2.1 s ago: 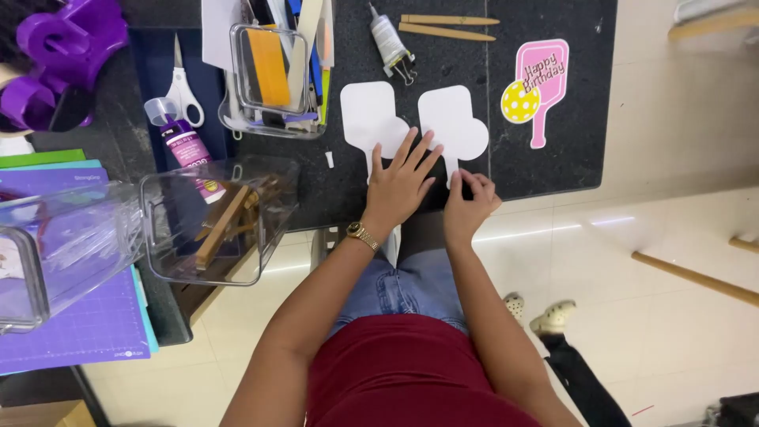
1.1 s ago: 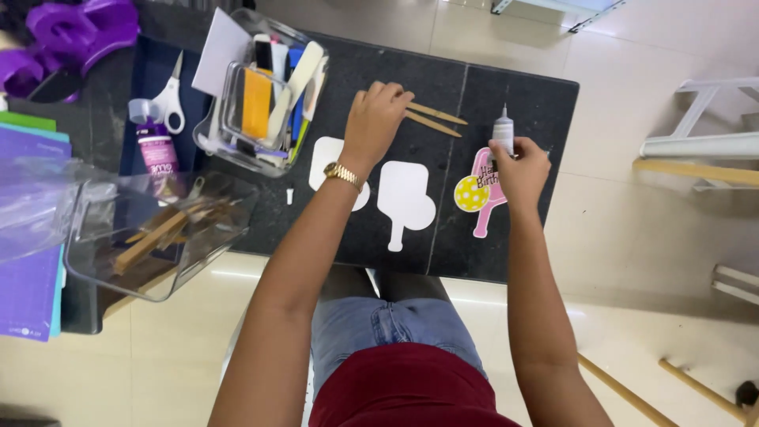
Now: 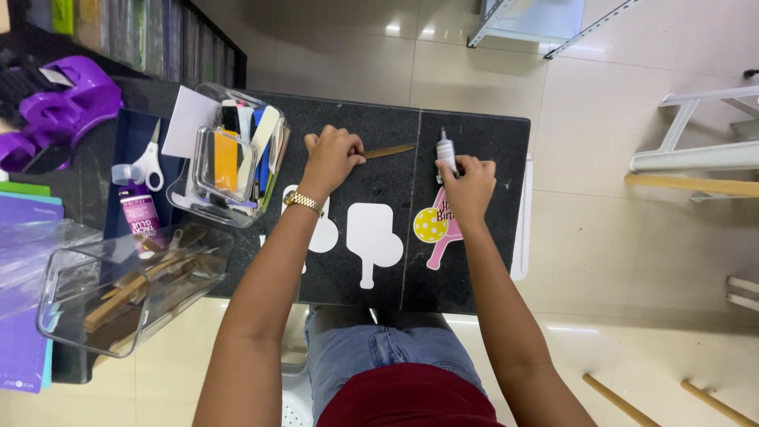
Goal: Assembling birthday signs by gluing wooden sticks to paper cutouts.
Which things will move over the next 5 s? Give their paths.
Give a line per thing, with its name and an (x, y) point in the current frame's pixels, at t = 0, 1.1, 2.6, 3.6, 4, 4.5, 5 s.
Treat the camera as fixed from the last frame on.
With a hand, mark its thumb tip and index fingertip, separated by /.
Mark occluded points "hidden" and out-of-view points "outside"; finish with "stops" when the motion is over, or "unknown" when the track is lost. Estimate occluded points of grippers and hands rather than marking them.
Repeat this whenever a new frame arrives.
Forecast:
silver glue tube with binder clip: (446, 155) (424, 167) (422, 246) stops
pointed clear stick with peelable brown covering: (385, 151) (353, 143) outside outside outside outside outside
pointed brown stick: (384, 154) (366, 165) stops
left hand: (360, 160)/(361, 154) (364, 179)/(365, 163) outside outside outside outside outside
right hand: (438, 164)/(452, 164) (414, 172)/(436, 167) outside outside outside outside outside

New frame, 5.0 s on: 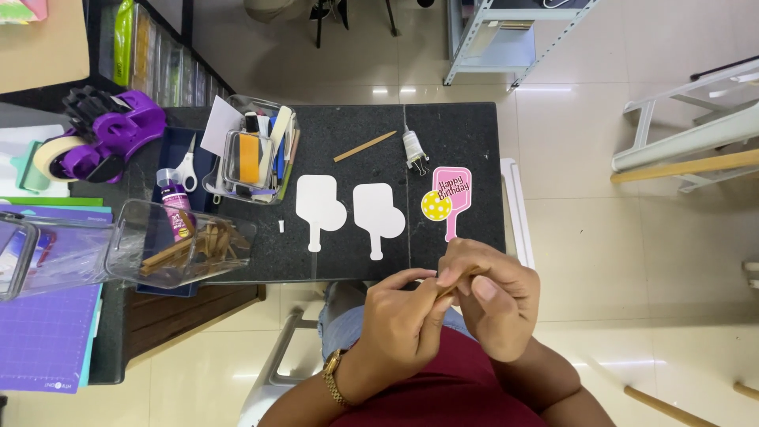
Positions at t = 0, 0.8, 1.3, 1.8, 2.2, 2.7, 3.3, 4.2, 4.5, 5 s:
pointed clear stick with peelable brown covering: (449, 288) (449, 302) (456, 288) (459, 289) (460, 287) (439, 272) (362, 232) (428, 252) (437, 254) (437, 251)
left hand: (442, 295)/(456, 290) (445, 306)/(449, 308) (437, 302)/(451, 302) (438, 301)/(450, 303) (441, 297)/(449, 295) (422, 293)/(432, 303) (350, 201)/(371, 223) (426, 266)/(440, 241) stops
right hand: (478, 276)/(441, 284) (475, 287)/(446, 299) (485, 289)/(459, 261) (475, 275)/(485, 281) (486, 274)/(486, 277) (448, 289)/(451, 291) (415, 324)/(417, 338) (449, 231)/(424, 231) (459, 232)/(431, 237) (456, 232)/(430, 240)

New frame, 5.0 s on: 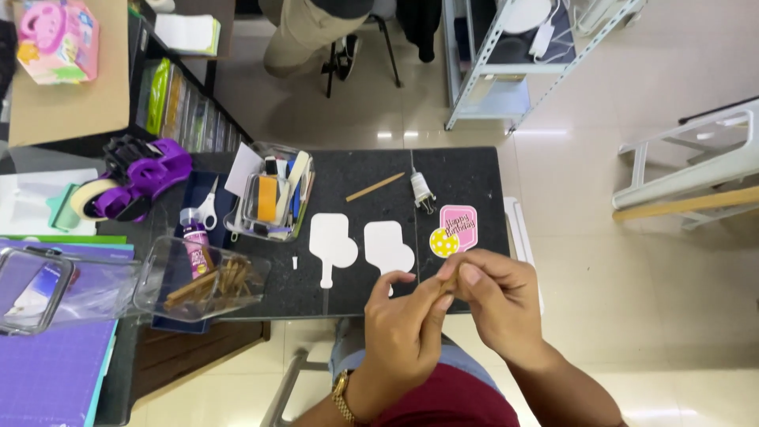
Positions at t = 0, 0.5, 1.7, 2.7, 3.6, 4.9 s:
pointed clear stick with peelable brown covering: (448, 285) (406, 287) (316, 309) (377, 331) (597, 292) outside
left hand: (440, 296)/(454, 277) (392, 299)/(411, 278) (308, 320)/(325, 295) (369, 338)/(383, 313) (578, 301)/(596, 281) outside
right hand: (465, 267)/(441, 275) (426, 269)/(402, 279) (326, 294)/(310, 299) (382, 337)/(374, 338) (628, 278)/(592, 282) outside

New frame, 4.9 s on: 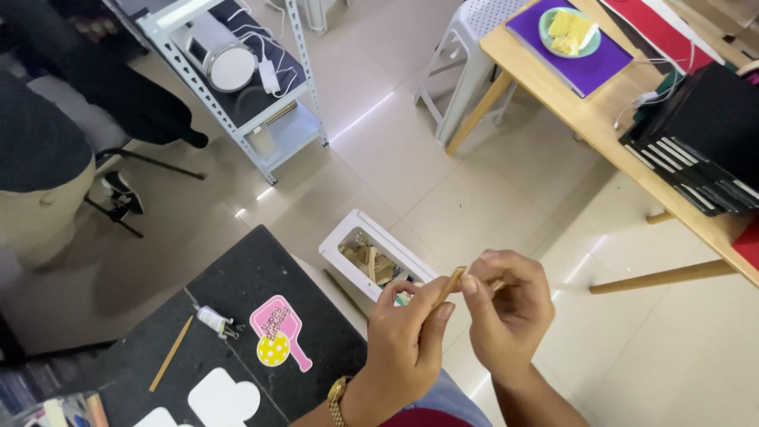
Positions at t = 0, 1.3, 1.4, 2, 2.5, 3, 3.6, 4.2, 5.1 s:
pointed clear stick with peelable brown covering: (446, 291) (459, 296) (456, 297) (375, 271) (316, 251) hidden hidden (318, 215) (339, 277)
brown paper backing strip: (496, 285) hidden hidden hidden (333, 375) (368, 329) (380, 378) hidden hidden
left hand: (446, 304)/(459, 276) (432, 306)/(459, 288) (435, 313)/(456, 290) (409, 284)/(414, 308) (312, 259)/(333, 284) (330, 192)/(356, 212) (270, 183)/(309, 196) (298, 231)/(335, 258) (302, 238)/(339, 266)
right hand: (469, 277)/(487, 267) (494, 286)/(490, 292) (488, 287)/(483, 291) (415, 319)/(408, 324) (352, 426)/(350, 422) (409, 416)/outside outside (363, 326)/(361, 319) (363, 308)/(357, 319)

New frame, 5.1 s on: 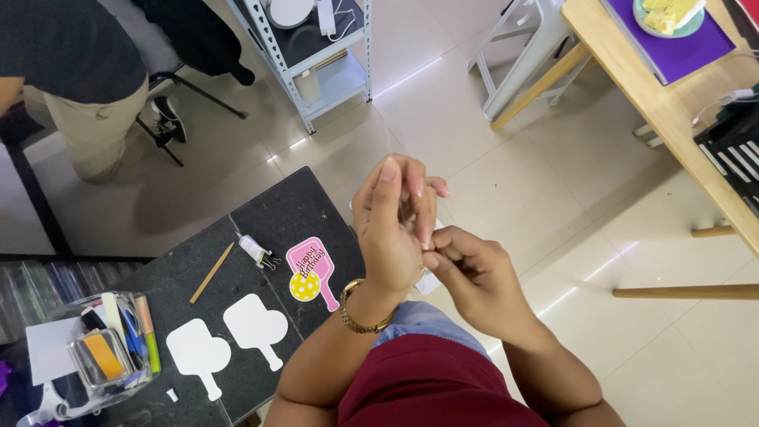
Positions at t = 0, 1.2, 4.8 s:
pointed clear stick with peelable brown covering: (413, 213) (449, 216) hidden
left hand: (388, 166)/(419, 201) (445, 169)/(468, 195) (215, 423)/(234, 391)
right hand: (426, 250)/(419, 259) (589, 200)/(579, 209) (434, 342)/(434, 347)

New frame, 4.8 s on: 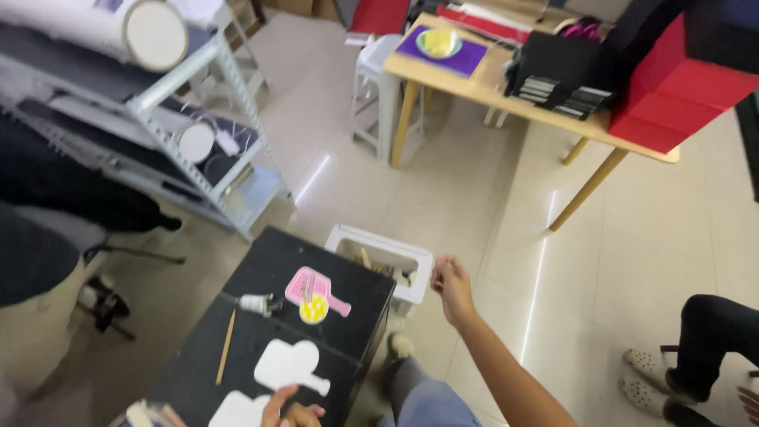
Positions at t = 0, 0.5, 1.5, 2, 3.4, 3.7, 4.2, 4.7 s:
silver glue tube with binder clip: (255, 304) (255, 304) (270, 259) (322, 259) (272, 405) (315, 377) (320, 312) (312, 315)
pointed clear stick with peelable brown covering: hidden outside outside hidden outside outside outside (335, 382)
left hand: (289, 420)/(293, 389) outside outside (300, 367)/(289, 375) (239, 426)/outside outside outside (322, 386)/(331, 390)
right hand: (438, 267)/(440, 269) (367, 278)/(365, 278) (276, 268)/(277, 262) (341, 259)/(327, 249) (265, 425)/(266, 426) (319, 384)/(315, 369) (336, 292)/(328, 294) (316, 314)/(318, 311)

